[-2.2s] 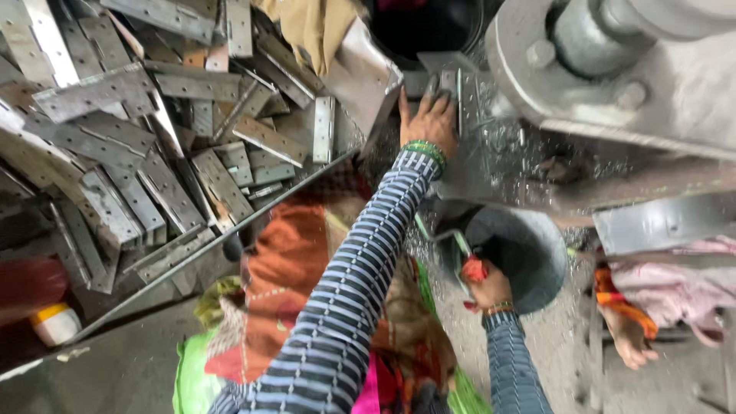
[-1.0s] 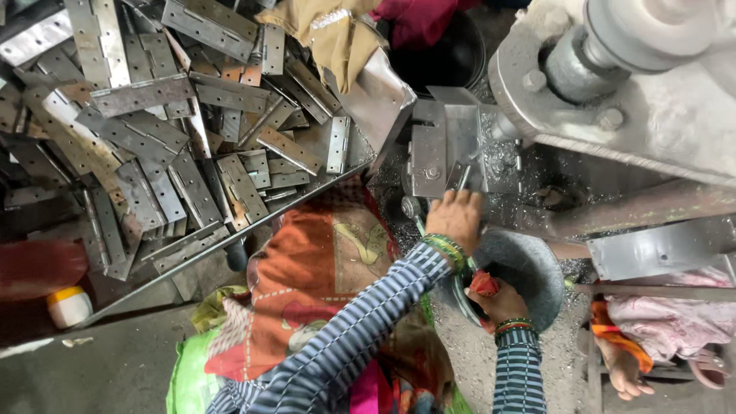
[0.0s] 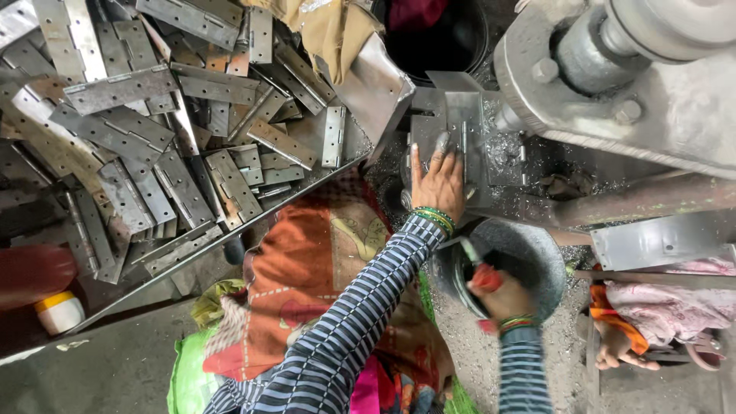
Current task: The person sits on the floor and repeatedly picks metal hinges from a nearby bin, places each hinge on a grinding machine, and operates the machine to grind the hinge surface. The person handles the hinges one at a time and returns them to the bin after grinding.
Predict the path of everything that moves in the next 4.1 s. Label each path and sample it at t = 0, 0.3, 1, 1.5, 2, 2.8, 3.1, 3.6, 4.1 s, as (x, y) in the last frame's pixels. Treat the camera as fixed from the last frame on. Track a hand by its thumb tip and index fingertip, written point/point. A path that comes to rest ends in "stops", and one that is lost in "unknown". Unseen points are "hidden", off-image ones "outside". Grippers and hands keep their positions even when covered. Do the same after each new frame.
steel hinge: (460, 152) (460, 149) (461, 125) (469, 123) hidden hidden hidden hidden hidden
silver steel hinge: (333, 137) (333, 137) (333, 137) (333, 137) (333, 137) (341, 116) (308, 120) (319, 136) (319, 131)
left hand: (457, 182)/(458, 155) (462, 186)/(459, 159) (453, 151)/(460, 130) (464, 176)/(465, 163) (434, 193)/(437, 173) (343, 140)/(328, 128) (320, 143)/(300, 123) (310, 159)/(303, 142) (319, 148)/(306, 136)

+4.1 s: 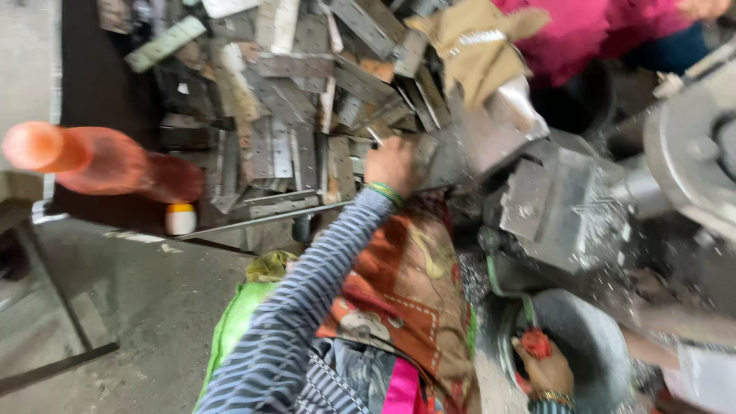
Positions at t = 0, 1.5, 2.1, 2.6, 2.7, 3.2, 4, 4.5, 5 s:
silver steel hinge: (419, 152) (376, 127) (380, 121) (377, 137) (375, 140) (502, 214) (555, 255) (569, 252) (585, 236)
left hand: (413, 167)/(405, 152) (372, 148)/(359, 126) (368, 140)/(366, 131) (368, 139)/(358, 135) (359, 137)/(355, 131) (465, 212)/(456, 194) (524, 270)/(506, 251) (552, 292)/(547, 253) (559, 279)/(563, 230)
right hand: (513, 334)/(528, 337) (511, 327)/(531, 330) (510, 333)/(531, 335) (512, 339)/(529, 344) (514, 340)/(532, 345) (516, 343)/(533, 348) (524, 344)/(542, 345) (525, 349)/(542, 348) (519, 345)/(529, 347)

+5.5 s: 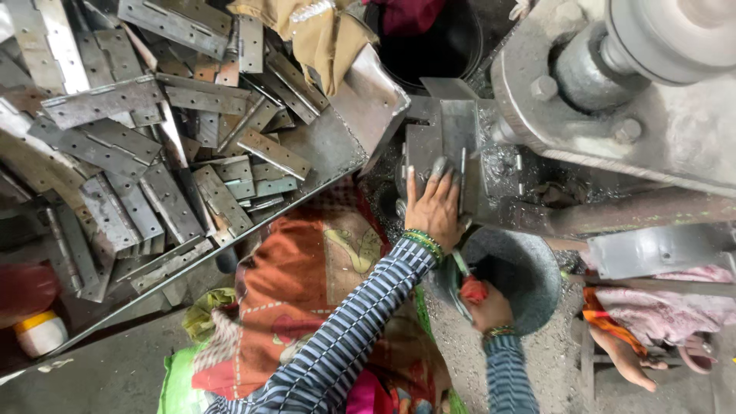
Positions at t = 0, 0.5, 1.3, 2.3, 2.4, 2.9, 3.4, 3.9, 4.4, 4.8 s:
crank handle with red cloth grip: (471, 286) (470, 292) (472, 302) (468, 305) (470, 307) (491, 329) (490, 329) (496, 319) (485, 316) (477, 316)
silver steel hinge: (467, 181) (462, 189) (462, 180) (459, 148) (465, 149) (472, 262) (470, 242) (470, 233) (469, 220) (468, 218)
left hand: (472, 221)/(456, 177) (453, 228)/(449, 191) (453, 217)/(453, 188) (448, 170)/(454, 147) (452, 177)/(456, 147) (454, 279)/(466, 257) (484, 287)/(487, 250) (483, 277)/(465, 229) (472, 259)/(461, 222) (465, 261)/(460, 225)
right hand: (460, 294)/(473, 289) (462, 302)/(474, 293) (462, 309)/(472, 304) (456, 315)/(468, 308) (459, 314)/(469, 309) (476, 344)/(488, 334) (476, 347)/(494, 334) (482, 336)/(499, 331) (475, 329)/(488, 320) (461, 324)/(476, 315)

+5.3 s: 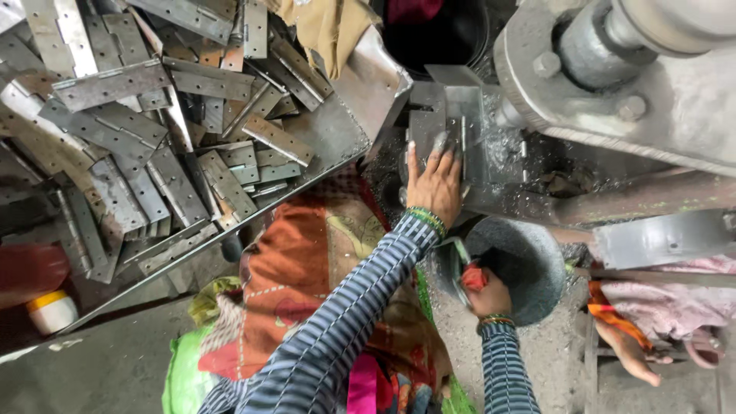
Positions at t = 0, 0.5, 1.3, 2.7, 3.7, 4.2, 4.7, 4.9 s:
crank handle with red cloth grip: (473, 274) (479, 273) (477, 277) (486, 263) (485, 270) (480, 268) (478, 266) (486, 267)
silver steel hinge: (462, 149) (467, 133) (472, 114) hidden hidden hidden hidden hidden
copper-tinted hinge: (277, 140) (277, 140) (277, 140) (313, 138) (462, 175) (472, 161) (470, 145) (471, 142)
left hand: (457, 184)/(458, 155) (462, 166)/(462, 137) (457, 153)/(463, 135) (289, 137)/(300, 124) (458, 214)/(457, 178) (464, 193)/(465, 162) (470, 173)/(465, 147) (464, 174)/(462, 148)
right hand: (464, 290)/(471, 275) (469, 281)/(484, 274) (469, 287)/(477, 280) (469, 273)/(484, 270) (469, 281)/(485, 273) (467, 290)/(471, 277) (465, 275)/(477, 267) (477, 279)/(487, 278)

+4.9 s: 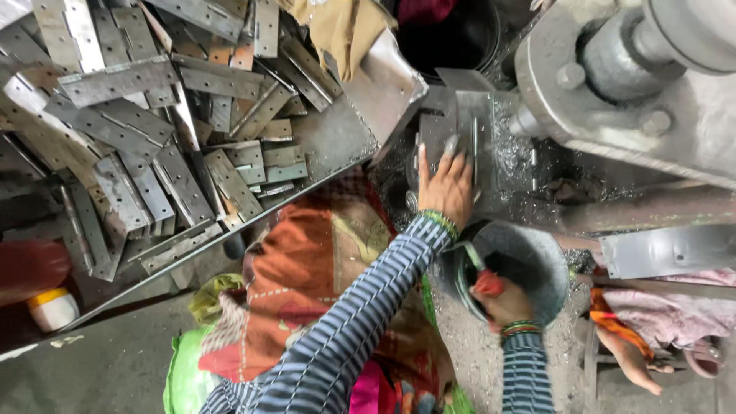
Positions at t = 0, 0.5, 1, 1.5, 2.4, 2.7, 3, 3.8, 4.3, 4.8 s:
crank handle with red cloth grip: (485, 279) (482, 281) (479, 283) (495, 298) (505, 289) (486, 286) (497, 285) (496, 288) (502, 288) (504, 286)
copper-tinted hinge: (474, 151) (478, 138) (479, 120) (483, 236) (485, 195) (485, 182) (479, 185) (482, 168) (487, 156) (484, 137)
left hand: (467, 187)/(465, 160) (468, 163)/(470, 140) (464, 141)/(472, 115) (462, 253)/(477, 231) (483, 243)/(480, 197) (486, 215)/(480, 177) (479, 223)/(473, 179) (478, 206)/(476, 169) (489, 192)/(481, 160) (471, 164)/(477, 140)
right hand: (476, 292)/(487, 291) (473, 289)/(483, 283) (466, 289)/(475, 286) (480, 312)/(494, 303) (488, 304)/(504, 296) (474, 296)/(492, 288) (483, 298)/(499, 292) (481, 301)/(498, 294) (486, 303)/(502, 297) (487, 302)/(506, 299)

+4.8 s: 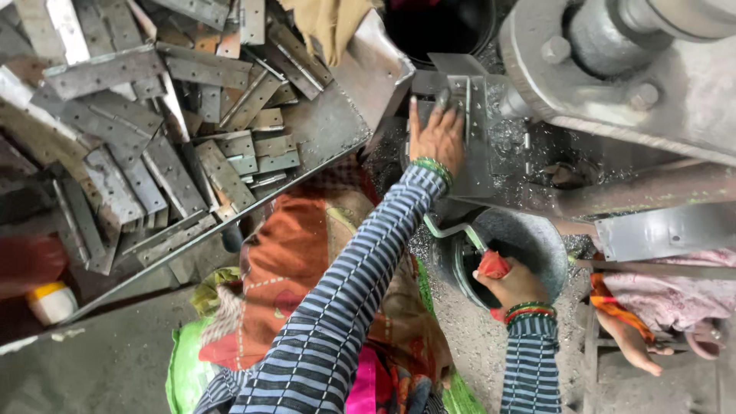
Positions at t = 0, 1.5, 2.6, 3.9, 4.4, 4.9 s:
crank handle with red cloth grip: (491, 262) (493, 252) (490, 275) (488, 272) (489, 271) (489, 277)
dark steel hinge: (174, 176) (182, 146) (268, 150) (300, 141) (300, 156) (449, 184)
purplish steel hinge: (103, 71) (103, 71) (211, 153) (232, 176) (227, 185) (227, 185)
open grey steel hinge: (99, 118) (99, 118) (149, 164) (163, 164) stops
left hand: (453, 138)/(460, 113) (202, 183)/(166, 153) (245, 175)/(231, 160) (297, 174)/(275, 140) (275, 158)/(264, 143) (440, 189)/(427, 172)
right hand: (474, 278)/(493, 275) (472, 259)/(490, 255) (473, 286)/(492, 283) (470, 280)/(490, 277) (473, 283)/(490, 277) (476, 288)/(490, 285)

